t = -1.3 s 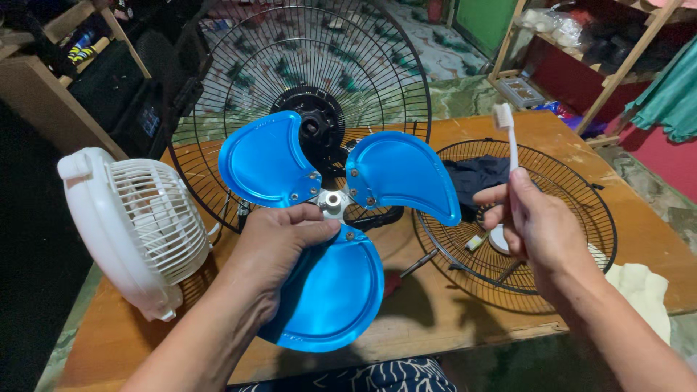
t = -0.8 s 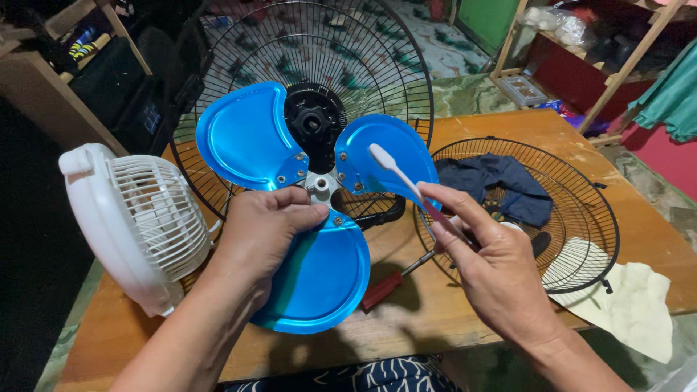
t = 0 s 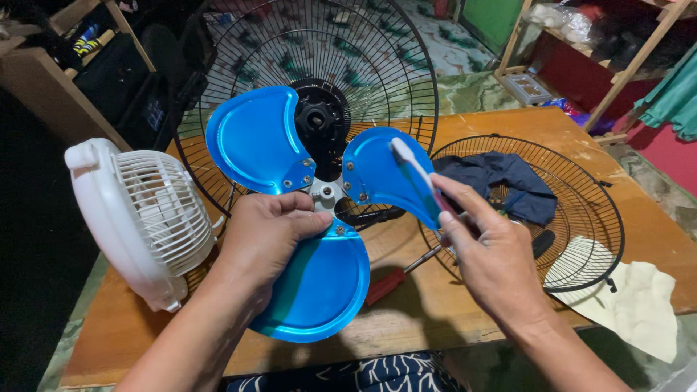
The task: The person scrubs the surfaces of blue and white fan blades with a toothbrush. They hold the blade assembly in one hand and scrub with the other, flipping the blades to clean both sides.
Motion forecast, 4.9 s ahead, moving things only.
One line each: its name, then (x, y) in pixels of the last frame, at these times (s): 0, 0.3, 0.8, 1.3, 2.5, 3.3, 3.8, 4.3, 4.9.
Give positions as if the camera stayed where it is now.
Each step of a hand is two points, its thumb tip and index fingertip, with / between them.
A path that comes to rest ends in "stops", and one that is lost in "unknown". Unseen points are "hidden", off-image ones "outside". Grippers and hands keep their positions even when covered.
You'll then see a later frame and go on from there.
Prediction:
pink and white toothbrush: (433, 189) (442, 192) (435, 190) (417, 193) (446, 183) (443, 182) (410, 181) (441, 190) (435, 198)
left hand: (327, 217)/(323, 215) (333, 217)/(327, 213) (335, 215)/(329, 210) (332, 214)/(326, 210) (325, 214)/(318, 200) (326, 215)/(318, 203) (329, 213)/(328, 200) (314, 187)/(316, 186) (304, 182)/(307, 184)
right hand: (440, 217)/(438, 179) (448, 219)/(446, 179) (443, 218)/(440, 179) (428, 224)/(422, 184) (448, 201)/(447, 165) (443, 199)/(442, 162) (415, 206)/(414, 166) (441, 209)/(439, 175) (437, 220)/(436, 187)

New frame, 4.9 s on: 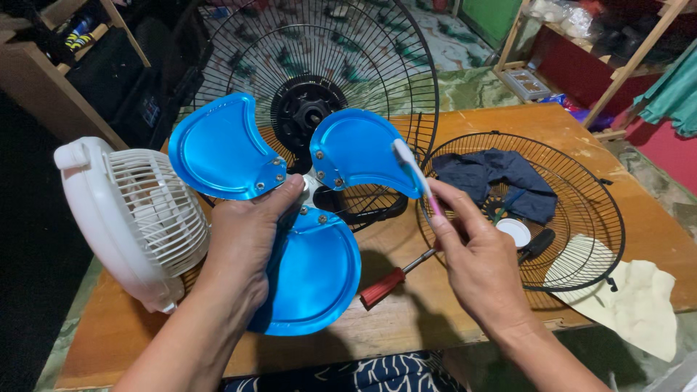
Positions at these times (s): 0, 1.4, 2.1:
pink and white toothbrush: (430, 196) (423, 255) (419, 256)
left hand: (298, 181)/(302, 182) (301, 197)/(305, 200) (306, 193)/(308, 197)
right hand: (432, 218)/(431, 185) (423, 261)/(431, 259) (417, 263)/(428, 262)

